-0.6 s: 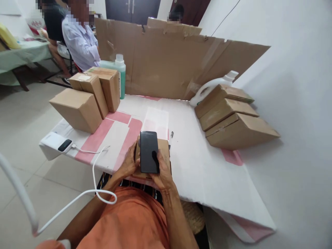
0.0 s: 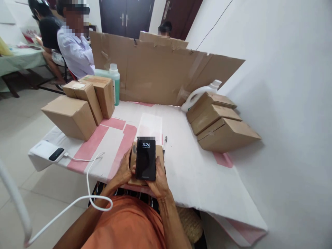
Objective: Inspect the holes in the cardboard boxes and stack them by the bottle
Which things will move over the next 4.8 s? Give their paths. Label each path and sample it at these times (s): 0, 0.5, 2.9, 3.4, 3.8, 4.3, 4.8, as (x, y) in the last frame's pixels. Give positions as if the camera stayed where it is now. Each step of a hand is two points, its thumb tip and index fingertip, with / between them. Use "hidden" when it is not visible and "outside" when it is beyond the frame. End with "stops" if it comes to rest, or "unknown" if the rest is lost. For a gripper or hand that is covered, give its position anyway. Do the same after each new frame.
small cardboard box with a ringed hole: (147, 166) (148, 164) (120, 98) stops
black smartphone: (146, 159) (175, 157) (179, 172) stops
cardboard box with a torn corner hole: (227, 136) (227, 136) (227, 136) (224, 137) (220, 140) (162, 127) (140, 138)
left hand: (138, 165)/(132, 147) (141, 168)/(133, 147) (145, 123)/(141, 117) (182, 134)/(178, 127) (215, 148)/(203, 132) (153, 131)/(151, 122) unknown
right hand: (157, 155)/(141, 157) (183, 156)/(174, 157) (215, 119)/(218, 119) (269, 143)/(243, 144) (256, 148)/(231, 145) (178, 140)/(176, 131) (146, 154)/(147, 147)

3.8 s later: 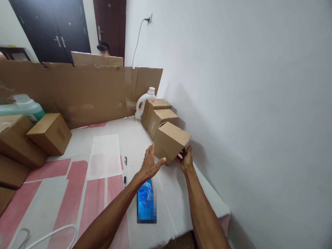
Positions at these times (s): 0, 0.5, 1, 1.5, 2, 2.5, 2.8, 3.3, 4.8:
cardboard box with a torn corner hole: (171, 142) (109, 156) (90, 177) (89, 182) (84, 181) (98, 180) (100, 165) (82, 210) outside
left hand: (165, 158)/(154, 143) (85, 178)/(85, 162) unknown
right hand: (193, 145)/(179, 146) (118, 177)/(118, 163) (92, 208)/(97, 190) (104, 198)/(98, 201) (85, 205)/(86, 194) (116, 180)/(111, 180) (108, 172)/(111, 161) (83, 244)/(87, 232) (84, 241)/(88, 200)

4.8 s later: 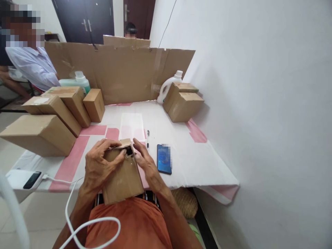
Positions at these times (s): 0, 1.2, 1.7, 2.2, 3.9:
black and clear pen: (148, 139) (163, 138) (159, 148) (160, 148) (152, 150)
cardboard box with a torn corner hole: (122, 174) (123, 169) (123, 169) (124, 169) (127, 146)
left hand: (122, 150)/(120, 146) (125, 145)/(122, 143) (117, 141)/(123, 142) (119, 141)/(125, 142) (111, 163)/(110, 148)
right hand: (138, 154)/(135, 140) (163, 135)/(161, 139) (149, 146)/(144, 142) (147, 149)/(142, 150) (154, 137)/(141, 133)

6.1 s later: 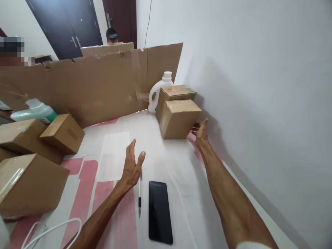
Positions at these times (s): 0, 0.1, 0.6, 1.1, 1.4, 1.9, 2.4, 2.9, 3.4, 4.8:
taped cardboard box with a small corner hole: (179, 119) (168, 125) (146, 130) (58, 196) (48, 207) (57, 210) (64, 222) (61, 225) (55, 245) outside
left hand: (142, 152)/(135, 140) (148, 141)/(138, 131) (137, 143)/(134, 133) (61, 210)/(71, 190) (53, 228)/(66, 199) (70, 232)/(71, 202) outside/(59, 233) (63, 215)/(73, 196) (47, 201)/(75, 197) outside
right hand: (209, 118)/(191, 124) (206, 126)/(187, 131) (165, 131)/(148, 127) unknown

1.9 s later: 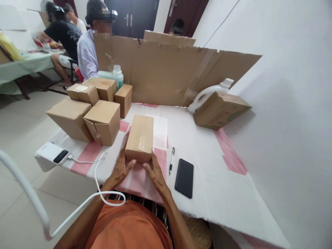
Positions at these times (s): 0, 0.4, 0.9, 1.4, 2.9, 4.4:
taped cardboard box with a small corner hole: (140, 139) (156, 142) (156, 142) (145, 152) (132, 205) (133, 203)
left hand: (134, 158)/(130, 143) (151, 174)/(147, 150) (142, 143)/(141, 138) (126, 133)/(134, 141) (147, 172)/(140, 167) (145, 173)/(154, 166)
right hand: (146, 160)/(149, 147) (172, 153)/(166, 156) (171, 144)/(172, 135) (160, 147)/(159, 151) (151, 174)/(153, 161) unknown

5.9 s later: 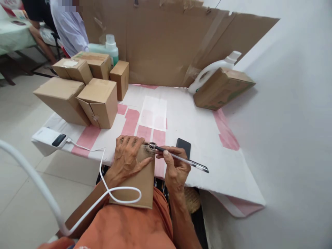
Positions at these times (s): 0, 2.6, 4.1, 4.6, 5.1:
black and clear pen: (179, 158) (168, 143) stops
black smartphone: (183, 150) (182, 153) (186, 152) (186, 158) (183, 162)
taped cardboard box with a small corner hole: (133, 176) (136, 161) (137, 167) (140, 155) (142, 153)
left hand: (150, 156)/(145, 142) (121, 147)/(121, 134) (121, 150)/(122, 137) (122, 137)/(121, 131) (115, 156)/(121, 146)
right hand: (165, 150)/(165, 150) (175, 157)/(184, 158) (192, 153)/(182, 154) (190, 157)/(191, 160) (150, 174)/(155, 158)

